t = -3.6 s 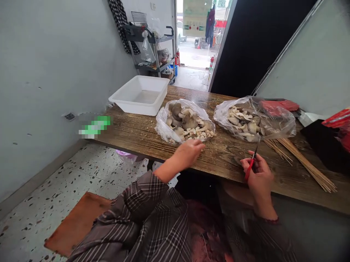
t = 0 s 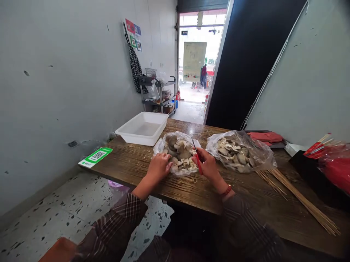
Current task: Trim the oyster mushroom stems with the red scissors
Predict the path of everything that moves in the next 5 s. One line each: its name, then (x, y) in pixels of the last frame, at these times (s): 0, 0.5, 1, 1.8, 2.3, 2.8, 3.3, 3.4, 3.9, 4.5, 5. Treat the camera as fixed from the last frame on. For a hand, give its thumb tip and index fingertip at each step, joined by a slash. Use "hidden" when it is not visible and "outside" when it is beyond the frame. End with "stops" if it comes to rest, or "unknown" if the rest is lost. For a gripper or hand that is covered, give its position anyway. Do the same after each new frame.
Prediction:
red-handled scissors: (197, 157) (206, 159) (204, 159) (198, 168) (197, 169) (202, 163) (214, 153) (219, 148) (219, 151) (207, 156) (205, 158)
large grey oyster mushroom: hidden (175, 164) (181, 151) (180, 157) (180, 159) (187, 165) (187, 161) (187, 163) (195, 161) (199, 158) (198, 159)
pale oyster mushroom piece: hidden hidden hidden (185, 164) (184, 167) (193, 164) (206, 150) (213, 144) hidden hidden hidden
left hand: (171, 164)/(171, 161) (171, 167)/(172, 165) (179, 149)/(174, 147) (186, 158)/(183, 158) (186, 160)/(183, 161) (194, 171)/(192, 159) (195, 165)/(190, 161) (196, 164)/(191, 162) (202, 166)/(196, 159) (204, 164)/(198, 163) (201, 164)/(198, 165)
right hand: (192, 159)/(192, 151) (200, 158)/(200, 152) (199, 158)/(199, 153) (191, 170)/(191, 163) (191, 170)/(190, 171) (196, 167)/(194, 159) (205, 154)/(206, 147) (215, 149)/(217, 142) (212, 151)/(213, 145) (201, 162)/(203, 151) (201, 164)/(200, 152)

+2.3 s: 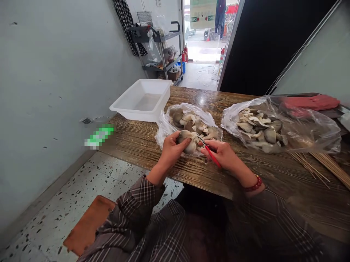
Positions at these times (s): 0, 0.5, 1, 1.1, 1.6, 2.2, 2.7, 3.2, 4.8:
red-handled scissors: (207, 148) (214, 143) (231, 130) (240, 122) (240, 126) (221, 133) (218, 135) (222, 134) (302, 120)
large grey oyster mushroom: (185, 138) (194, 145) (194, 141) (194, 143) (204, 140) (210, 136) (208, 137) (211, 136) hidden
pale oyster mushroom piece: (191, 147) (202, 143) (220, 125) (232, 117) hidden hidden hidden hidden hidden
left hand: (192, 139)/(189, 139) (203, 152)/(200, 137) (205, 146)/(198, 139) (205, 145)/(199, 141) (214, 147)/(206, 137) (217, 146)/(209, 142) (212, 144)/(208, 145) (214, 144)/(214, 143) (267, 110)/(258, 103)
right hand: (200, 151)/(198, 151) (205, 149)/(203, 137) (218, 132)/(220, 121) (233, 123)/(237, 113) (229, 127)/(230, 117) (213, 141)/(215, 126) (213, 143)/(212, 128) (216, 143)/(212, 129) (288, 117)/(299, 107)

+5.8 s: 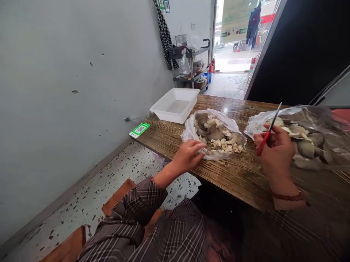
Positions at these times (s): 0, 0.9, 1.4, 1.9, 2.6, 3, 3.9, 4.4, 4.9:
red-handled scissors: (268, 133) (267, 132) (267, 133) (269, 132) (266, 132) (236, 144) (235, 147) (236, 144) (236, 144)
small oyster mushroom: hidden hidden hidden hidden (202, 139) (210, 137) (211, 140) hidden hidden
left hand: (202, 153)/(205, 147) (178, 131)/(180, 132) (202, 129)/(200, 127) (195, 151)/(192, 155) (203, 137)/(201, 139) (212, 133)/(209, 135) (212, 135)/(210, 136) (198, 139)/(194, 140) (201, 140)/(199, 140)
right hand: (253, 136)/(264, 126) (252, 136)/(262, 126) (253, 133)/(263, 125) (254, 133)/(263, 125) (253, 133)/(262, 124) (230, 149)/(231, 138) (226, 149)/(226, 142) (229, 146)/(229, 138) (230, 147)/(230, 137)

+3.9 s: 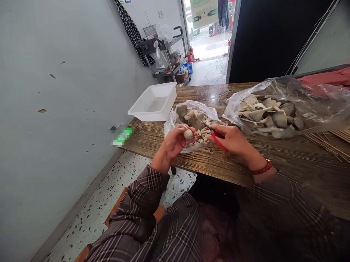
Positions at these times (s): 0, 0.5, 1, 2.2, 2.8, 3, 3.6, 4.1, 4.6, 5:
red-handled scissors: (214, 135) (215, 132) (215, 131) (206, 138) (214, 131) (216, 130) stops
small grey oyster mushroom: hidden hidden (183, 138) (190, 139) (175, 121) (191, 137) hidden hidden hidden hidden
left hand: (188, 129)/(187, 129) (181, 135)/(178, 137) (184, 135)/(182, 136) (198, 133)/(195, 134) (176, 113)/(173, 117) (199, 133)/(199, 131) (179, 126)/(182, 126) (166, 135)/(168, 138) (181, 131)/(183, 131) (184, 126)/(184, 126)
right hand: (205, 139)/(206, 132) (208, 135)/(208, 127) (209, 136)/(208, 126) (204, 143)/(202, 140) (208, 135)/(207, 127) (209, 133)/(209, 125) stops

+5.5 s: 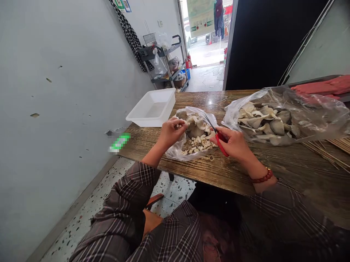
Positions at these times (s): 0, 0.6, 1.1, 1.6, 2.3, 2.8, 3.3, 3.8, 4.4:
red-handled scissors: (217, 134) (206, 125) (215, 122) (213, 132) (210, 142) (218, 127) (226, 124) (229, 121) (230, 122)
broad oyster mushroom: hidden (192, 135) (193, 131) (187, 121) (189, 129) (194, 135) (214, 125) (219, 120) (220, 123)
left hand: (187, 126)/(187, 127) (187, 138)/(190, 134) (195, 131)/(194, 129) (189, 121)/(189, 122) (191, 132)/(191, 133) (195, 138)/(194, 139) (209, 119)/(209, 117) (222, 124)/(220, 124) (220, 127)/(217, 130)
right hand: (208, 138)/(209, 131) (202, 129)/(204, 119) (204, 127)/(209, 116) (208, 138)/(209, 129) (204, 144)/(204, 141) (207, 134)/(210, 126) (216, 128)/(220, 119) (219, 126)/(225, 116) (220, 129)/(225, 117)

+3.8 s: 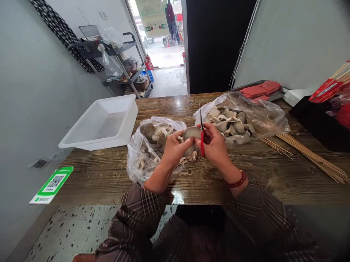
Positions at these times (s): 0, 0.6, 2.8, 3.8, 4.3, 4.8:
red-handled scissors: (202, 133) (203, 133) (220, 126) (178, 157) (181, 155) (181, 153)
round-capped oyster mushroom: hidden hidden hidden hidden (137, 161) (120, 156)
left hand: (197, 138)/(194, 137) (194, 141)/(192, 145) unknown
right hand: (193, 140)/(197, 128) (195, 142)/(197, 128) (209, 130)/(215, 118) (182, 165)/(174, 156) (182, 161)/(175, 152) (182, 161)/(176, 151)

